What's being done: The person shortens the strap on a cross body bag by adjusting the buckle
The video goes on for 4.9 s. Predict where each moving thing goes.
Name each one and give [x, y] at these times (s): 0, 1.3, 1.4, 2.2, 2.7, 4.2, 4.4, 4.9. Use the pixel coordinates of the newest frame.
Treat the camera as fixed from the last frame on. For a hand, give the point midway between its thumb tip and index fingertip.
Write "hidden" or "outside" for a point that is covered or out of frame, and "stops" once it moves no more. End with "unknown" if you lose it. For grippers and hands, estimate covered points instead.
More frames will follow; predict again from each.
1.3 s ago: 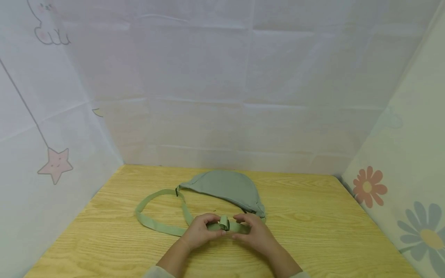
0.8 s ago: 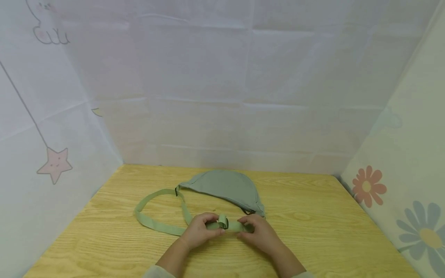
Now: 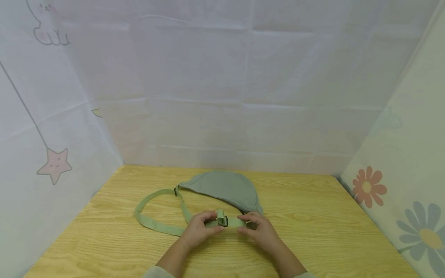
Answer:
left hand: [228, 224] [237, 228] [236, 228] [234, 226] [233, 225] [238, 230] [239, 230] [239, 234]

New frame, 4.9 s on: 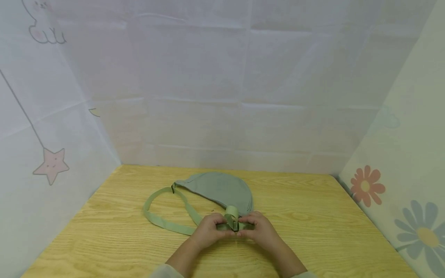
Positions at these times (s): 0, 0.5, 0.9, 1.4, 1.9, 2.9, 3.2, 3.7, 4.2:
left hand: [238, 233] [237, 231] [233, 229] [225, 229] [222, 229] [204, 226] [198, 225] [192, 225] [187, 226]

